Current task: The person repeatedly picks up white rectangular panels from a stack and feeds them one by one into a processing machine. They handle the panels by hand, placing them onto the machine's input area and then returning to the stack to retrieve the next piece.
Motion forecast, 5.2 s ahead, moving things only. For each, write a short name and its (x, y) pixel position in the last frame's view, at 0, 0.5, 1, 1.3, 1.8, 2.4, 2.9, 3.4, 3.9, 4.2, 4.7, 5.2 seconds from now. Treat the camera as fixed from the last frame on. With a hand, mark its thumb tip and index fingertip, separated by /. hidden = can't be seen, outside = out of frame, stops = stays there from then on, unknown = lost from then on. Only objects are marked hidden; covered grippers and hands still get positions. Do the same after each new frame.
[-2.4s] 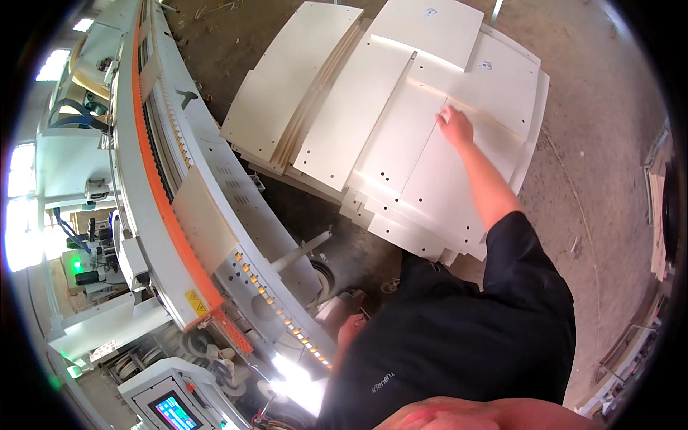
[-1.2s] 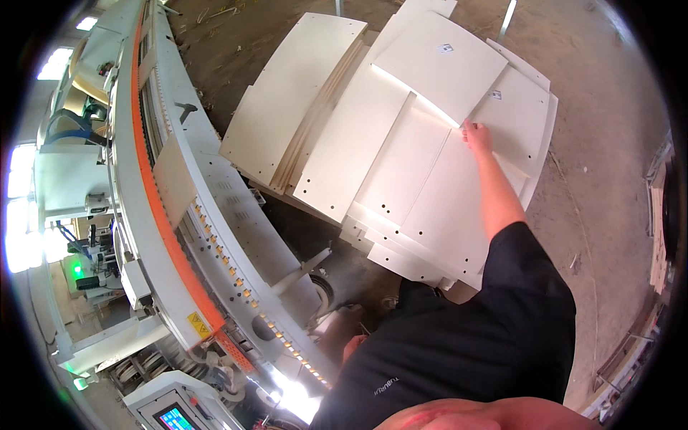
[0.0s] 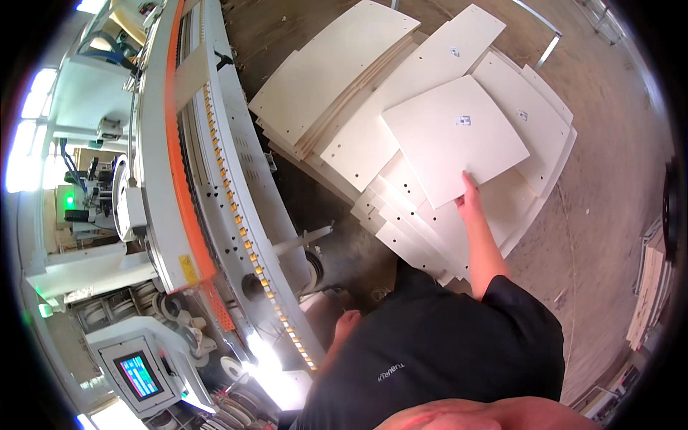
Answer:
small square white panel: (456, 134) (386, 211) (290, 318) (285, 328) (270, 314) (265, 310) (250, 275) (226, 235) stops
left hand: (357, 315)/(358, 312) (358, 322)/(359, 318) (327, 349)/(336, 349) (318, 360)/(320, 356) (312, 375)/(313, 372) (312, 374)/(313, 372) (312, 373)/(313, 371) (352, 352)/(351, 346) (374, 341)/(374, 334) (372, 346)/(371, 343) (398, 347)/(397, 340) (387, 343)/(383, 339)
right hand: (462, 172)/(458, 173) (428, 236)/(422, 226) (339, 308)/(337, 302) (321, 323)/(320, 317) (300, 321)/(314, 312) (309, 324)/(322, 324) (295, 295)/(303, 295) (424, 286)/(427, 285) (483, 254)/(480, 258) (517, 199)/(522, 206) (541, 206)/(540, 208) (528, 184)/(527, 190)

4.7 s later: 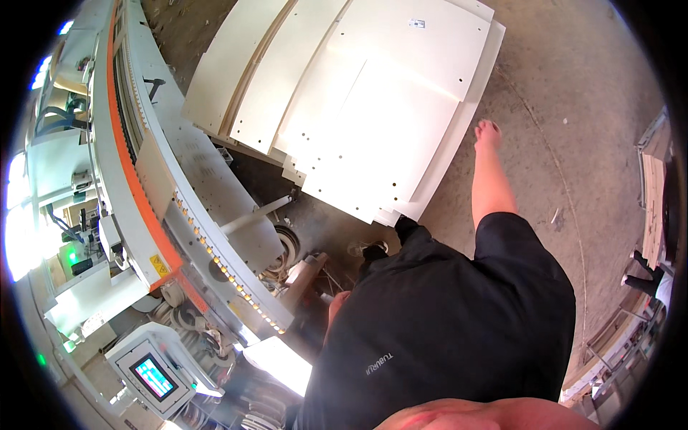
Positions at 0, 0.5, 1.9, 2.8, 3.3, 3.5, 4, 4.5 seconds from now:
white rectangular panel with corner holes: (414, 38) (415, 38) (314, 259) (224, 379) (210, 393) (200, 393) (175, 383) (127, 341)
left hand: (353, 299)/(353, 292) (344, 296)/(343, 293) (325, 284)/(332, 282) (302, 329)/(290, 328) (292, 311)/(264, 310) (284, 305)/(257, 301) (259, 280)/(231, 275) (271, 210)/(266, 203)
right hand: (481, 116)/(482, 119) (455, 96)/(458, 102) (411, 191)/(410, 198) (286, 300)/(291, 292) (347, 239)/(353, 236) (387, 229)/(392, 226) (379, 217)/(384, 214) (417, 229)/(419, 229)

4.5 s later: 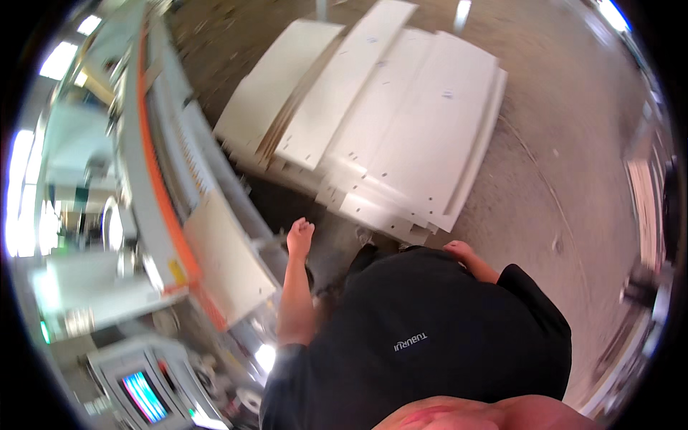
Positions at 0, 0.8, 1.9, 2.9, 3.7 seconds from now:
long narrow white panel: (346, 77) (352, 79) (374, 230) (295, 373) (289, 389)
left hand: (313, 224)/(306, 219) (316, 155)/(319, 158) (343, 352)/(346, 345) (369, 429)/(375, 426) (387, 429)/(390, 429)
right hand: (444, 248)/(444, 249) (423, 302)/(422, 302) (399, 184)/(397, 187) (298, 329)/(304, 326) (275, 341)/(279, 331)

